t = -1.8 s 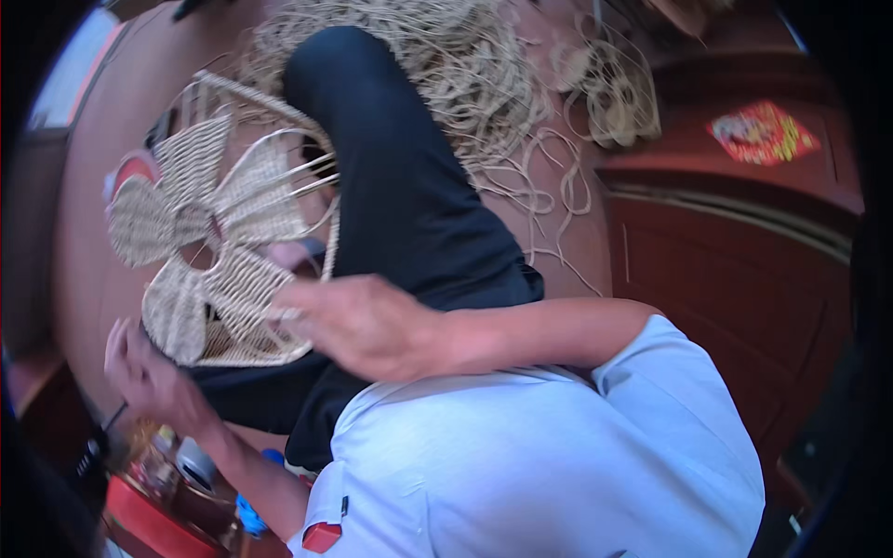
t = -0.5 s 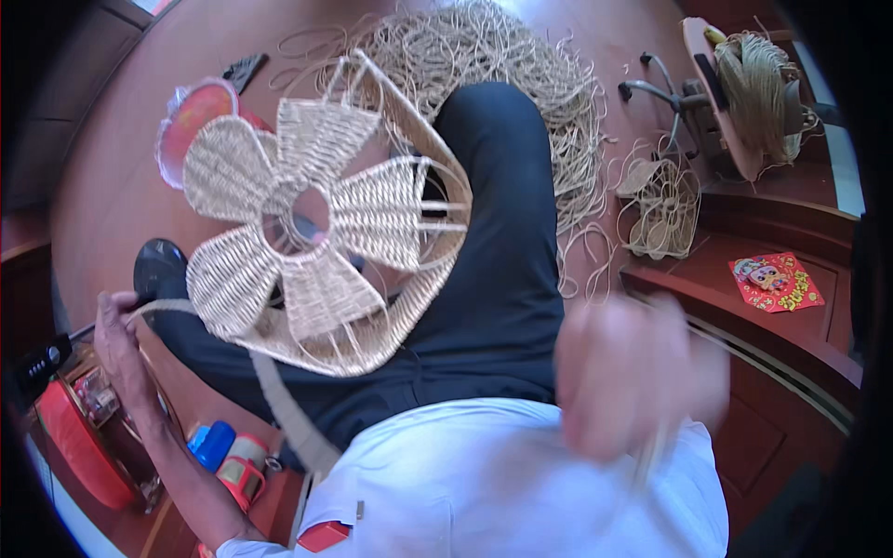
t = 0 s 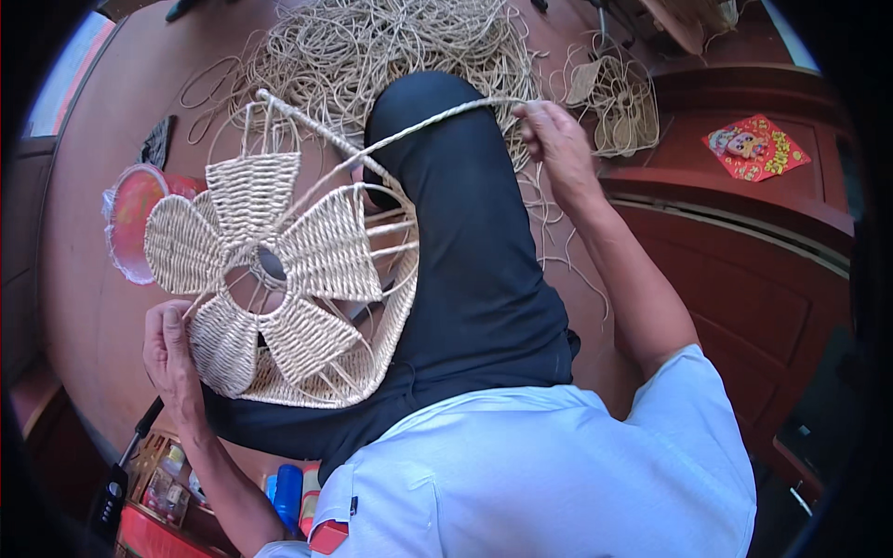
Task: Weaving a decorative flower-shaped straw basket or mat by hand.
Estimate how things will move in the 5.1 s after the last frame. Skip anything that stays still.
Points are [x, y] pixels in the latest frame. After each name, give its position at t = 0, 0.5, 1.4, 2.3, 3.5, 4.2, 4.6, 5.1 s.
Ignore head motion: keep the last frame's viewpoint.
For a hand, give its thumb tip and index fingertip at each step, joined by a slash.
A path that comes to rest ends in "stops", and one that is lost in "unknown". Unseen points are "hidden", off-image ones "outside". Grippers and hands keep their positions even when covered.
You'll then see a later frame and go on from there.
flower-shaped woven straw basket: [276, 272] [285, 261] [239, 271] [262, 271] [280, 279] stops
long twisted straw cord: [342, 167] [334, 198] hidden hidden [88, 332] [104, 344] [91, 352] [102, 384]
short straw cord piece: hidden hidden [516, 275] [532, 272] [665, 197] hidden hidden hidden
left hand: [169, 304]/[188, 308] [190, 292]/[212, 309] [135, 289]/[139, 277] [138, 288]/[158, 278] [76, 397]/[91, 385] [99, 408]/[116, 394] [79, 409]/[96, 401] [90, 438]/[108, 432]
right hand: [530, 106]/[513, 115] [509, 57]/[503, 74] [541, 307]/[539, 304] [555, 249]/[555, 244] [693, 204]/[691, 192] [538, 279]/[536, 271] [522, 256]/[525, 260] [524, 253]/[527, 259]

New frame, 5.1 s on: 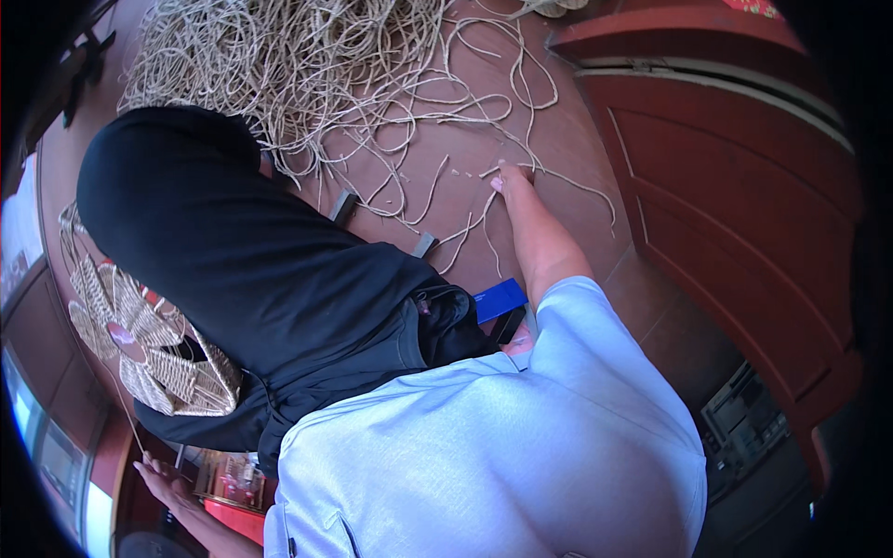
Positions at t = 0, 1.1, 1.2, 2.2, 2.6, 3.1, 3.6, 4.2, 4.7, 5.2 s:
long twisted straw cord: [128, 416] [104, 400] [105, 401] [164, 429] [174, 416] [209, 405] [228, 448] [136, 358] [117, 286] [115, 402]
loose straw cord length: [565, 179] [566, 181] [568, 180] [632, 165] [617, 122] hidden hidden hidden hidden hidden
left hand: [131, 460]/[143, 450] [102, 445]/[113, 435] [104, 445]/[114, 436] [160, 443]/[166, 431] [173, 440]/[178, 431] [222, 443]/[226, 436] [281, 477]/[284, 472] [233, 446]/[238, 438] [218, 450]/[223, 442] [195, 452]/[191, 451]
right hand: [498, 161]/[505, 167] [501, 169]/[507, 171] [509, 173]/[513, 174] [647, 182]/[659, 191] [622, 129]/[616, 126] [80, 142]/[69, 119] [109, 231]/[103, 238] [112, 334]/[110, 353] [98, 179]/[89, 202] [156, 443]/[177, 434]

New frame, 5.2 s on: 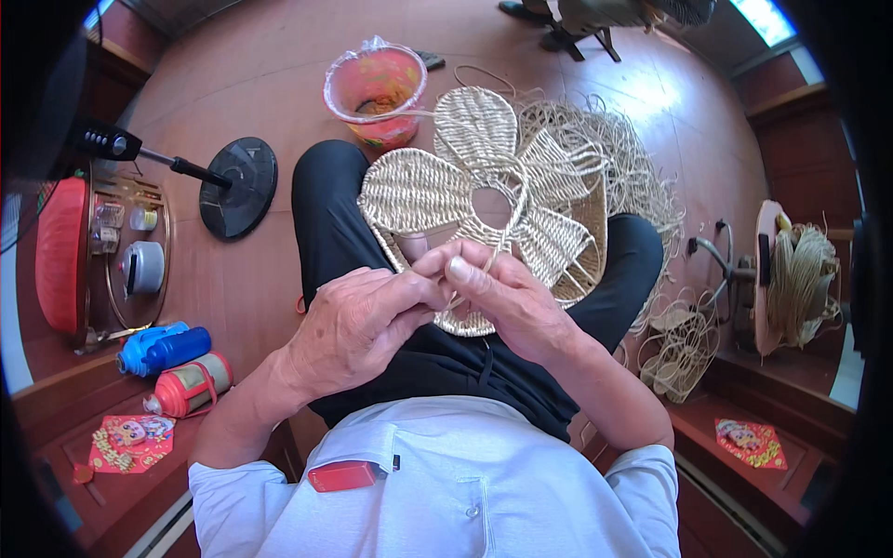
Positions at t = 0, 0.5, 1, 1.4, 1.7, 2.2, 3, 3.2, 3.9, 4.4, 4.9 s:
long twisted straw cord: [516, 209] [414, 274] [407, 331] [436, 313] [419, 288] [427, 287] [476, 325] [485, 323] [387, 286] stops
left hand: [405, 294]/[411, 291] [218, 258]/[219, 248] [359, 278]/[376, 247] [390, 289]/[394, 284] [370, 252]/[377, 243] [406, 271]/[407, 265] [444, 321]/[453, 311] [462, 323]/[465, 314] [486, 314]/[480, 307] [467, 318]/[488, 297] [470, 319]/[481, 308]
right hand: [461, 256]/[429, 269] [600, 259]/[577, 271] [497, 311]/[473, 327] [522, 291]/[502, 299] [469, 321]/[466, 289] [457, 314]/[459, 248] [516, 347]/[509, 331] [525, 339]/[521, 325] [509, 316]/[513, 311] [510, 312]/[515, 306] [509, 310]/[516, 288]

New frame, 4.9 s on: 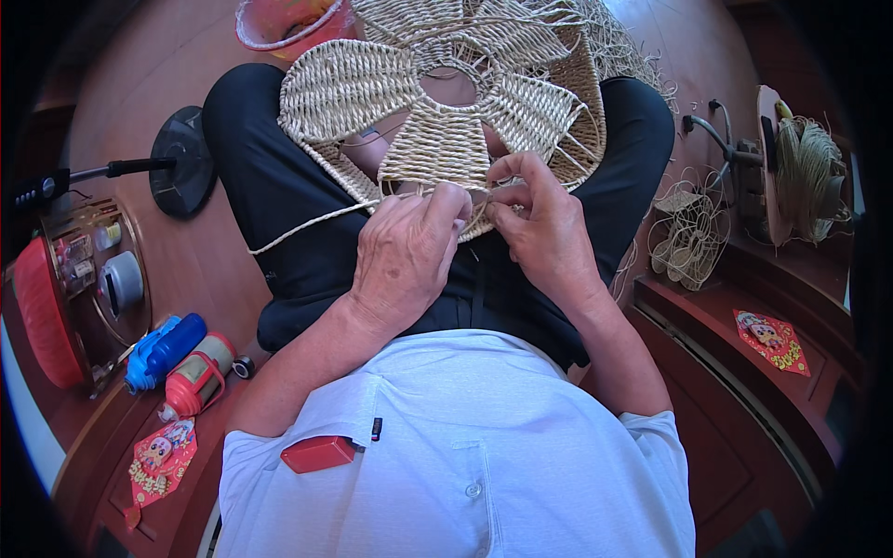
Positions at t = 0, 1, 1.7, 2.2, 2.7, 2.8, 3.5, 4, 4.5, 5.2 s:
long twisted straw cord: [342, 211] [349, 210] [308, 206] [314, 207] [315, 205] [315, 204] [298, 219] [299, 218] [312, 207] [314, 204]
left hand: [449, 224]/[459, 209] [413, 241]/[419, 228] [408, 203]/[418, 160] [396, 206]/[411, 160] [402, 201]/[401, 165] [404, 197]/[401, 163] [403, 198]/[400, 167] [398, 199]/[400, 170] [407, 207]/[406, 173] [405, 203]/[407, 168]
right hand: [496, 205]/[499, 177] [463, 240]/[460, 219] [429, 233]/[443, 232] [430, 228]/[439, 223] [431, 232]/[439, 226] [430, 232]/[438, 227] [415, 230]/[434, 228] [413, 223]/[431, 223] [419, 227]/[431, 222] [422, 231]/[429, 224]

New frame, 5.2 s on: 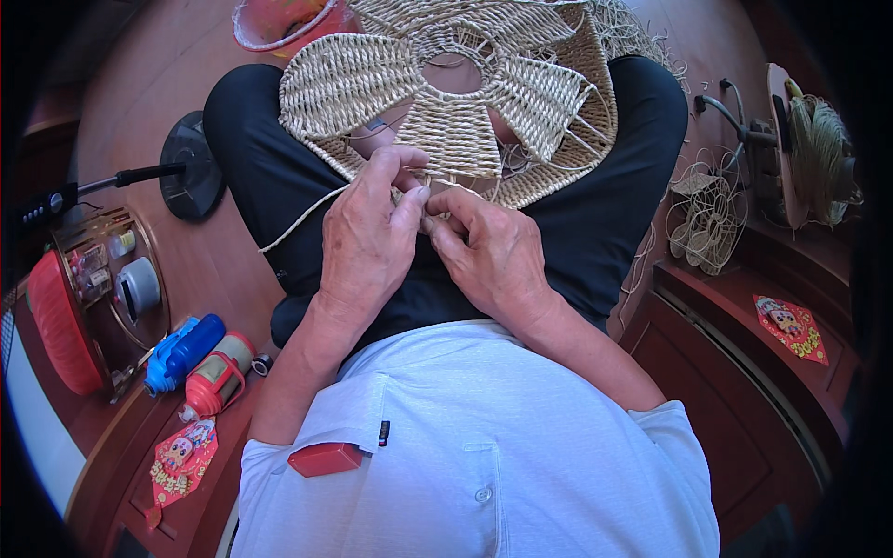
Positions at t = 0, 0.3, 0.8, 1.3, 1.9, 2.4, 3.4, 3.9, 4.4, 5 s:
long twisted straw cord: [321, 201] [322, 200] [328, 197] [335, 194] [360, 182] [367, 210] [349, 213] [344, 220] stops
left hand: [414, 195]/[414, 159] [406, 202]/[413, 169] [402, 222]/[418, 185] [407, 238]/[415, 209] [362, 215]/[348, 186] [330, 210]/[323, 192] [286, 202]/[271, 189] [275, 212]/[257, 207] [276, 217]/[254, 216] [275, 217]/[252, 215]
right hand: [433, 222]/[440, 214] [437, 226]/[441, 219] [441, 231]/[441, 221] [452, 243]/[449, 213] [477, 236]/[469, 211] [489, 233]/[488, 218] [461, 239]/[467, 209] [451, 245]/[464, 224] [440, 248]/[455, 223] [424, 242]/[437, 219]

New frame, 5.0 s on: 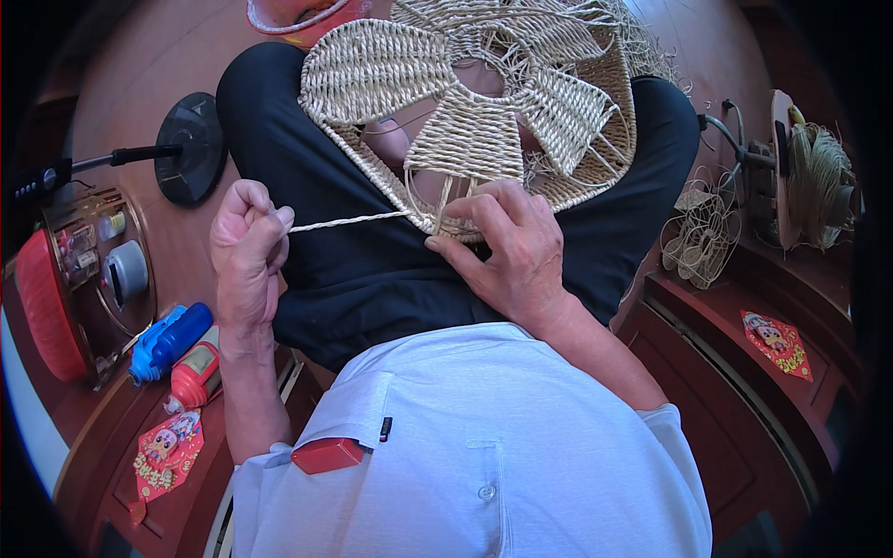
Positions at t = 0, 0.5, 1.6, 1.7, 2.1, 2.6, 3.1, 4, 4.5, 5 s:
long twisted straw cord: [353, 219] [377, 275] [324, 140] [324, 140] [332, 136] [327, 137] [355, 218] [365, 42] [379, 53] [359, 87]
left hand: [286, 207]/[261, 203] [343, 311]/[330, 322] [391, 198]/[372, 140] [394, 191]/[371, 128] [409, 191]/[398, 110] [390, 184]/[411, 121] [397, 263]/[387, 223] [391, 222]/[395, 210] [426, 229]/[449, 207] [440, 235]/[452, 213]
right hand: [438, 243]/[454, 221] [426, 243]/[439, 219] [428, 223]/[439, 220] [429, 224]/[438, 221] [435, 228]/[436, 218] [432, 229]/[436, 219] [430, 230]/[437, 219] [471, 197]/[490, 197] [475, 199]/[498, 199] [471, 202]/[470, 161]

